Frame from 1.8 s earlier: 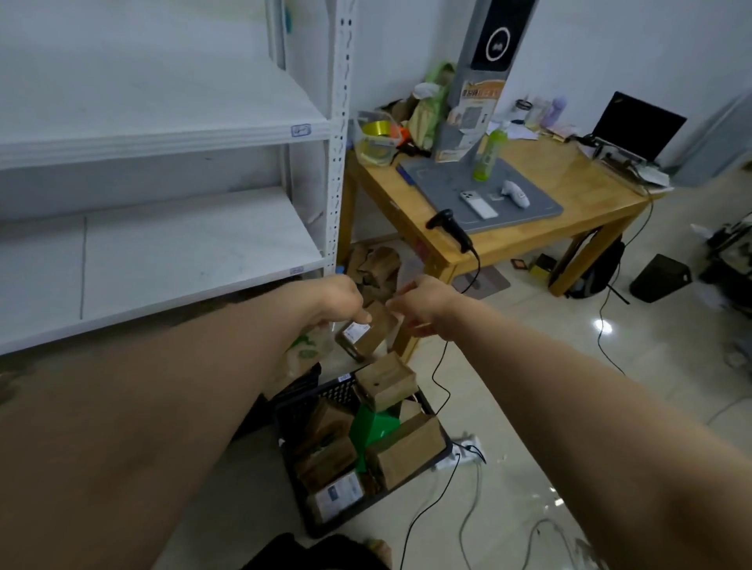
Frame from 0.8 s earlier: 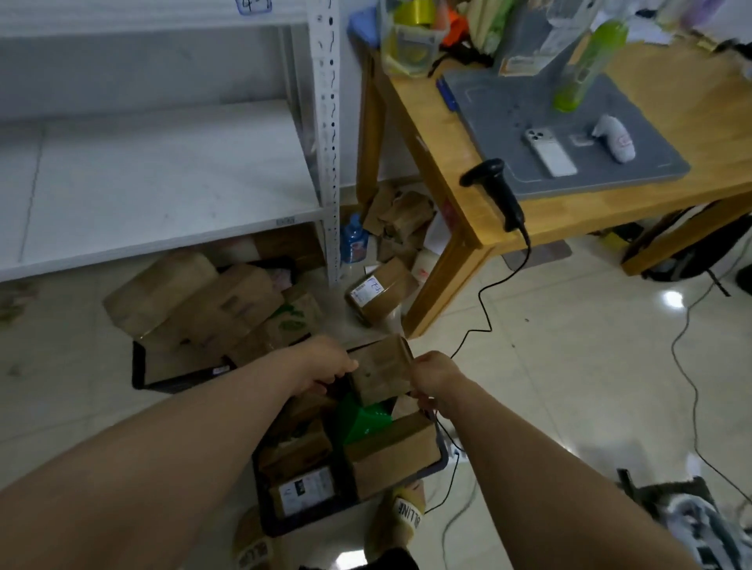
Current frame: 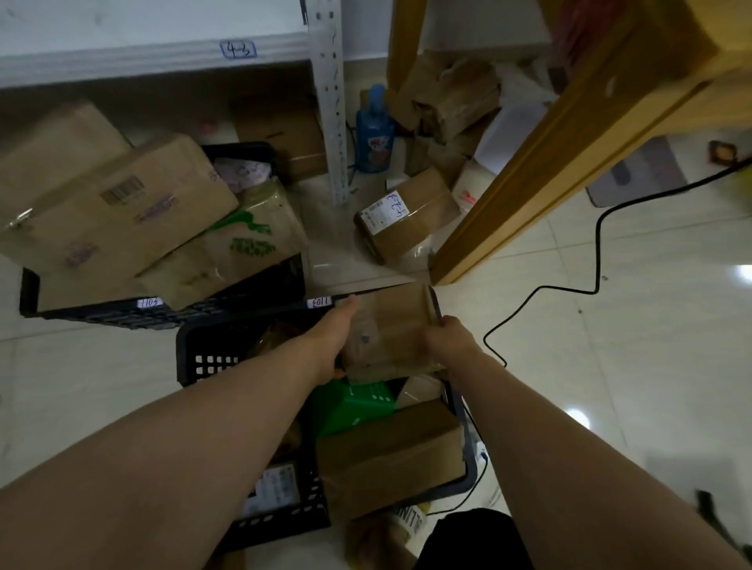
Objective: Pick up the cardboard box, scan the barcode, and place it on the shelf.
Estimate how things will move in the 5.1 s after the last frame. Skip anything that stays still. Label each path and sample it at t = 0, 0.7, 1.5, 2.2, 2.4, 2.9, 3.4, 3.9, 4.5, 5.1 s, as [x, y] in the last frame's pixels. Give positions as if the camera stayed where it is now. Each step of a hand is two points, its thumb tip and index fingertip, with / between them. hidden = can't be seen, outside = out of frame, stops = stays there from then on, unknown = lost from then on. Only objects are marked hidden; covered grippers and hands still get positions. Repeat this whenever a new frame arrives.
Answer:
small cardboard box labeled 3-1-6: [391, 331] [326, 15] hidden hidden hidden hidden outside outside hidden hidden

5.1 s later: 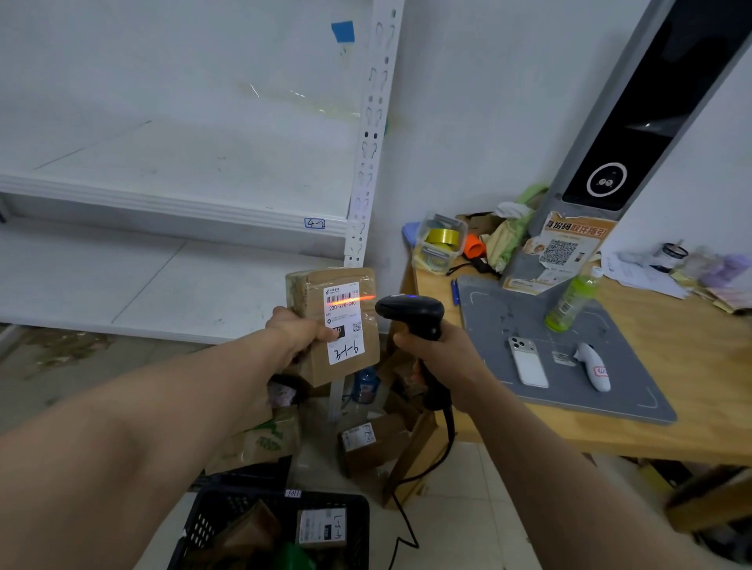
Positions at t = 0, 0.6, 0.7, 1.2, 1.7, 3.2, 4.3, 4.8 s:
small cardboard box labeled 3-1-6: [336, 324] [363, 377] [359, 382] [366, 381] [337, 363] outside outside outside
black corded barcode scanner: [425, 336] [467, 379] [461, 375] stops
left hand: [338, 337]/[309, 323] [369, 390]/[337, 370] [369, 393]/[333, 375] [369, 392]/[330, 369] [327, 375]/[316, 360] outside outside outside
right hand: [398, 339]/[403, 333] [463, 396]/[465, 392] [461, 390]/[460, 382] [462, 383]/[474, 374] [370, 367]/[369, 338] outside outside outside

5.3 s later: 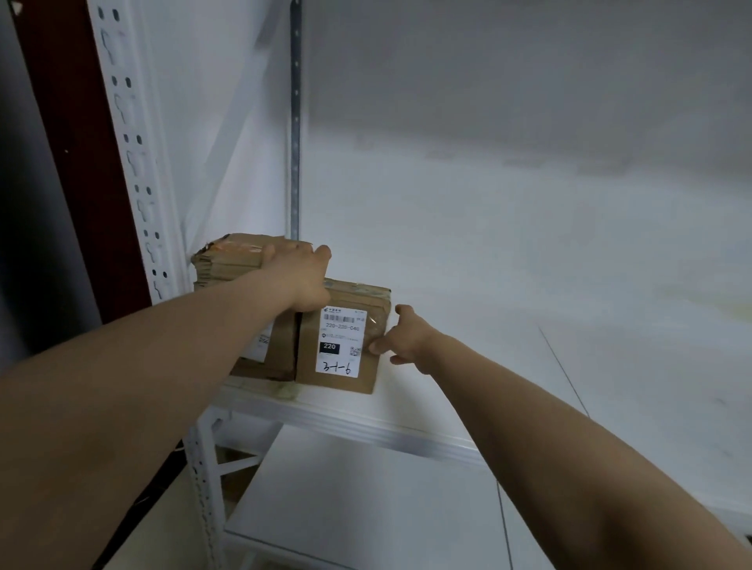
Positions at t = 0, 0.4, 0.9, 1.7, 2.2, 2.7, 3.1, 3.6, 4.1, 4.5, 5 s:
left hand: [314, 294]/[321, 259] [439, 345]/[440, 285] [649, 503]/[590, 436] outside outside outside outside outside outside outside unknown
right hand: [375, 352]/[398, 311] [486, 354]/[504, 317] [720, 498]/[716, 457] outside unknown

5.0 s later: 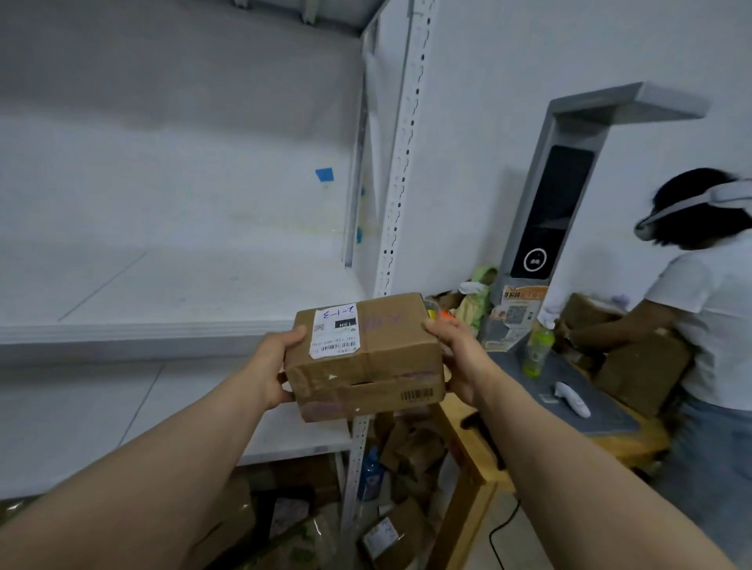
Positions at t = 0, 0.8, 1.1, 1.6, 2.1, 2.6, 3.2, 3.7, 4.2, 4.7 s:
black corded barcode scanner: [484, 435] [484, 435] [484, 435] [484, 435] [484, 435] [484, 435] [482, 426] [468, 433] [459, 428] [455, 429]
cardboard box with purple print labeled 2-1-3: [365, 356] [307, 410] [310, 444] [372, 434] [394, 400] [375, 438] [382, 464] [344, 460] stops
left hand: [311, 331]/[315, 342] [305, 377]/[300, 329] [323, 407]/[326, 356] [389, 375]/[358, 352] [393, 409]/[386, 404] [401, 431]/[347, 416] [402, 447]/[353, 436] [377, 447]/[317, 438] [370, 448]/[298, 439] [364, 454]/[302, 441]
right hand: [424, 322]/[427, 322] [318, 357]/[335, 303] [326, 403]/[322, 348] [416, 392]/[419, 367] [455, 383]/[450, 392] [454, 435]/[456, 435] [481, 444]/[493, 429] [454, 446]/[449, 433] [437, 433]/[435, 432] [434, 437]/[431, 436]

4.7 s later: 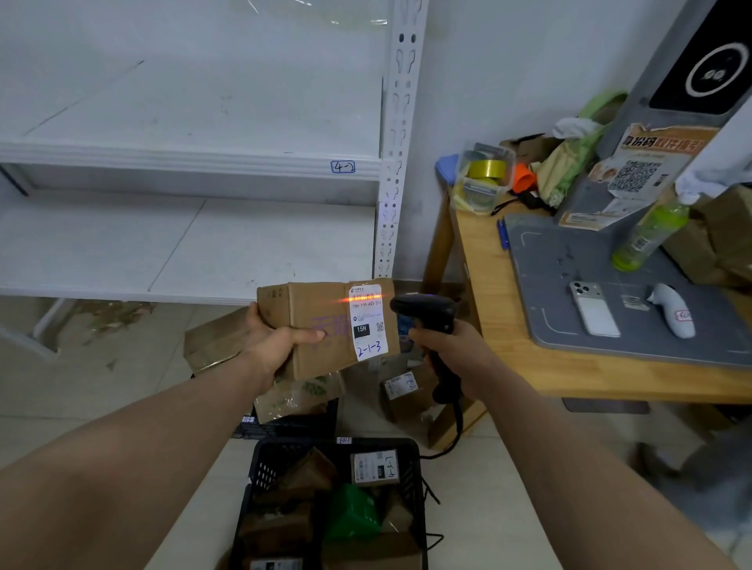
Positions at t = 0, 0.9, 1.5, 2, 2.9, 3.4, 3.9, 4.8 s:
black corded barcode scanner: [437, 336] [504, 325] [500, 321] [505, 334] stops
cardboard box with purple print labeled 2-1-3: [330, 327] [412, 327] [393, 323] [266, 317] outside outside outside outside
left hand: [322, 336]/[264, 307] [387, 342]/[349, 322] [374, 339]/[330, 316] [282, 330]/[244, 307] outside outside outside outside
right hand: [412, 337]/[413, 333] [502, 339]/[505, 337] [498, 337]/[515, 326] [387, 301]/[379, 318] outside outside outside outside

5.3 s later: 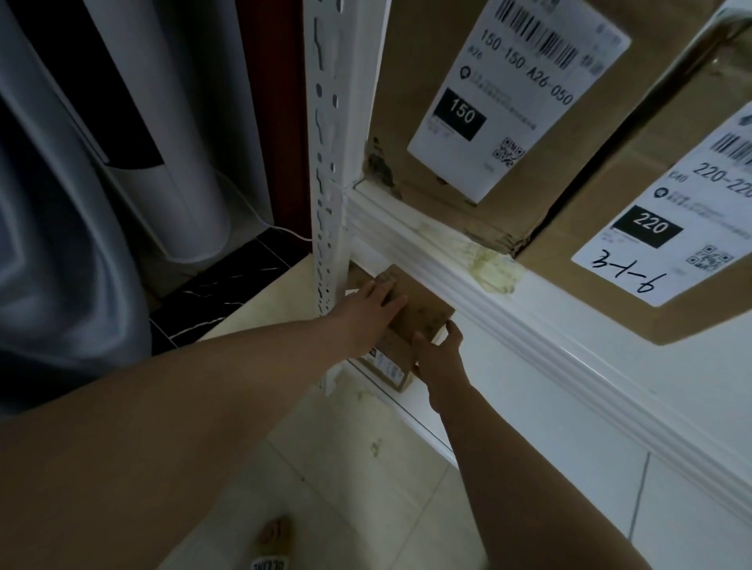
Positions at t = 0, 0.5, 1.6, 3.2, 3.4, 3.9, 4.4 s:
cardboard box with purple print labeled 2-1-3: [417, 361] [414, 340] outside hidden hidden hidden hidden

